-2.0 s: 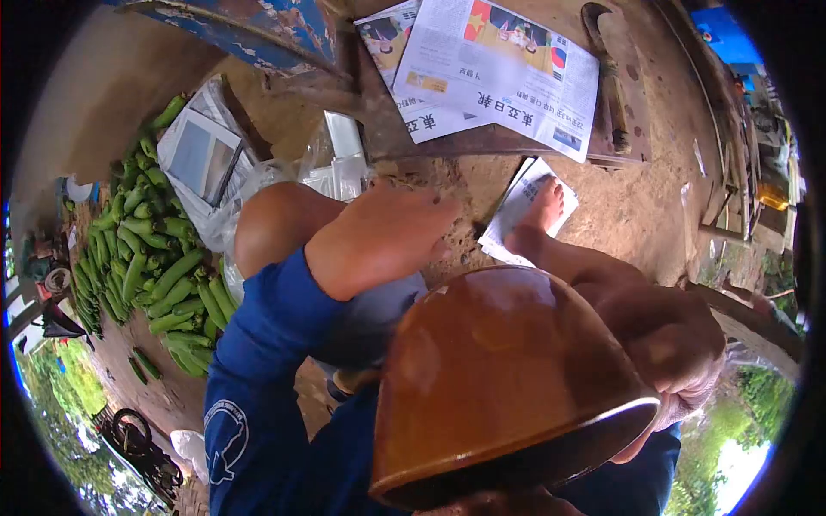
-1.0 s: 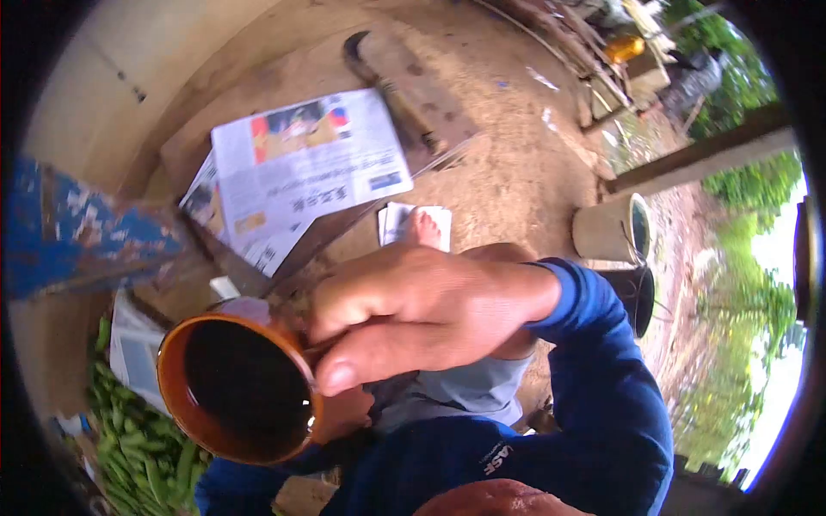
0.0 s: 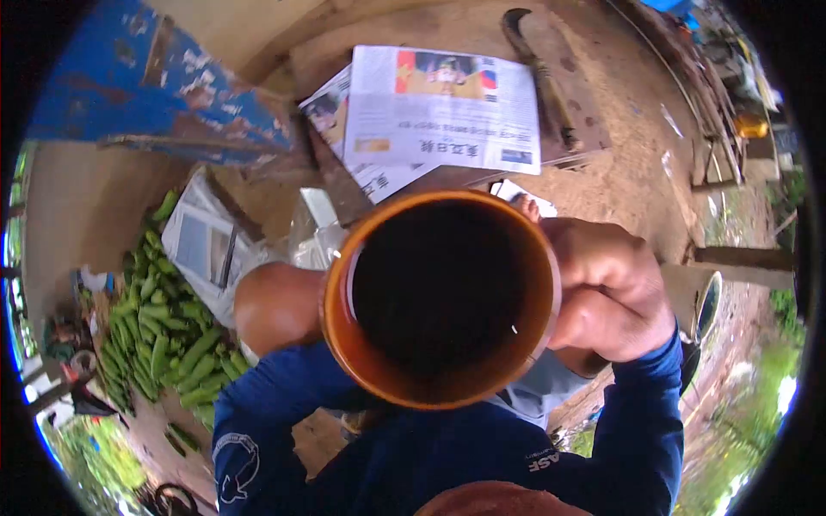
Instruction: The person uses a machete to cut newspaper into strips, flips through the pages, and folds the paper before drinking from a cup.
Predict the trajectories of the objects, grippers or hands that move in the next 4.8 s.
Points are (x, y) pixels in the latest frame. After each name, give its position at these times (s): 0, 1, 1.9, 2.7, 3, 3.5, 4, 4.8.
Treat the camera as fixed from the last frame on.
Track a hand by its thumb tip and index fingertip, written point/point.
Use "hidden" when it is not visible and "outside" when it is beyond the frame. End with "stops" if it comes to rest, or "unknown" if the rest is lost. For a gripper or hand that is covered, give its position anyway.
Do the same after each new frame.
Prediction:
brown ceramic mug: (441, 299) (381, 352) (468, 162) (437, 172) (364, 301) (387, 370) (447, 336) (594, 91)
left hand: (437, 349)/(443, 333) (426, 351)/(429, 337) (416, 370)/(415, 361) (424, 336)/(419, 332) (440, 334)/(439, 327) (432, 336)/(434, 326) (403, 279)/(404, 264) (407, 201)/(417, 166)
right hand: (537, 346)/(534, 309) (511, 422)/(494, 361) (514, 177)/(498, 206) (522, 185)/(505, 197) (512, 356)/(494, 309) (514, 434)/(498, 375) (582, 395)/(557, 360) (603, 107)/(592, 112)

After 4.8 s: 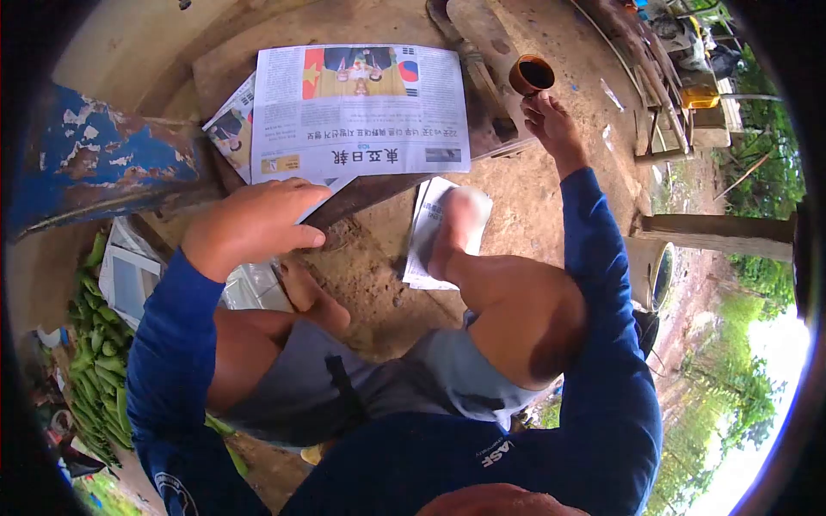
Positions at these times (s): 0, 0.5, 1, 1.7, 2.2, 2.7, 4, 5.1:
folded newspaper with flag photo: (361, 111) (361, 111) (361, 111) (350, 104) (329, 117) (335, 151) (340, 148) (312, 156)
left hand: (316, 238)/(324, 192) (324, 260)/(331, 216) (389, 356)/(404, 321) (345, 316)/(344, 290) (309, 202)/(276, 117) (225, 165)/(235, 126) (329, 247)/(321, 266) (291, 216)/(295, 206)
right hand: (542, 91)/(529, 97) (530, 94)/(519, 93) (444, 137)/(465, 131) (450, 93)/(445, 83) (356, 75)/(357, 57) (464, 58)/(486, 12) (493, 68)/(481, 64) (433, 200)/(418, 185)

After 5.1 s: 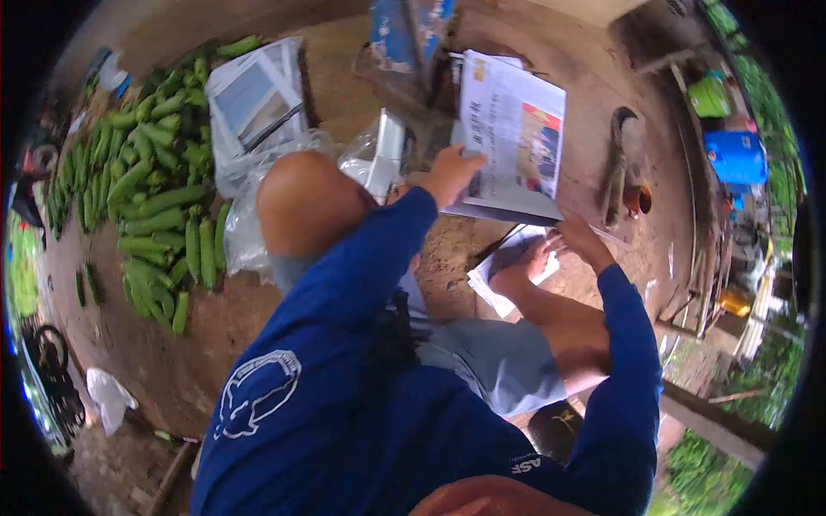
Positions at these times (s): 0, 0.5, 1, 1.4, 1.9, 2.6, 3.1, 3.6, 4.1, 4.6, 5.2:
folded newspaper with flag photo: (510, 139) (520, 143) (526, 145) (529, 132) (521, 109) (503, 114) (519, 115) (526, 131) (533, 135) (544, 138) (534, 135)
curved machete: (617, 165) (627, 160) (622, 159) (658, 172) (569, 257) (555, 226) (565, 232) (578, 254) (586, 260) (578, 268) (590, 260)
left hand: (483, 159)/(483, 156) (486, 141)/(486, 137) (484, 150)/(488, 144) (500, 110)/(505, 109) (500, 87)/(504, 81) (455, 138)/(432, 116) (525, 191)/(538, 146) (508, 190)/(533, 173) (513, 184)/(536, 177) (533, 201)/(544, 172) (543, 196)/(557, 166)
right hand: (556, 227)/(549, 212) (602, 189)/(608, 182) (602, 181)/(613, 166) (639, 184)/(639, 179) (580, 281)/(581, 254) (557, 262)/(566, 234) (560, 263)/(567, 243) (569, 270)/(576, 260) (574, 274)/(582, 262) (564, 285)/(574, 271) (582, 277)/(590, 266)

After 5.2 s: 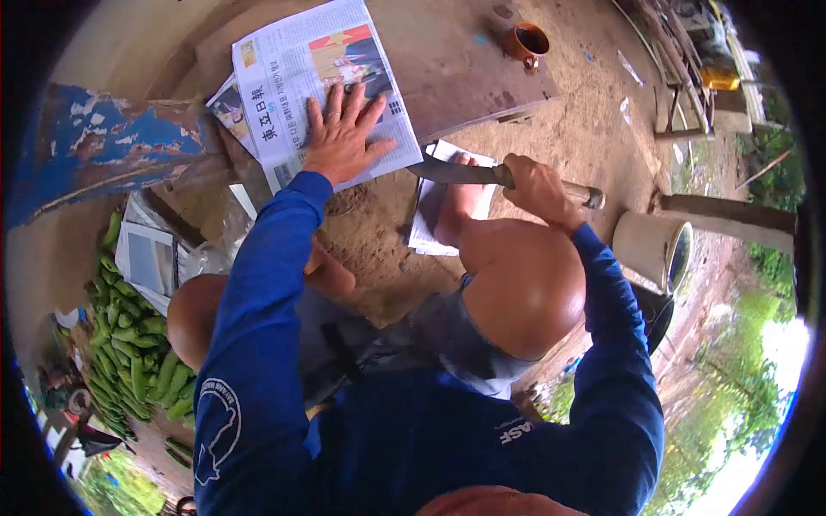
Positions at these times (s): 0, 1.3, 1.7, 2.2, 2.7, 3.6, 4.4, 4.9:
folded newspaper with flag photo: (325, 97) (335, 99) (343, 98) (346, 106) (343, 106) (356, 108) (346, 120) (347, 120)
curved machete: (490, 175) (475, 157) (476, 160) (476, 183) (463, 166) (486, 167) (480, 157) (482, 150)
left hand: (391, 142)/(380, 98) (387, 126)/(370, 81) (391, 135)/(379, 84) (380, 151)/(377, 100) (391, 118)/(375, 76) (400, 131)/(388, 83) (393, 120)/(380, 74) (393, 127)/(383, 82)
right hand: (510, 186)/(511, 167) (491, 173)/(495, 156) (490, 174)/(494, 158) (494, 197)/(495, 176) (474, 178)/(477, 157) (502, 182)/(505, 165) (496, 171)/(501, 153) (498, 169)/(505, 149)

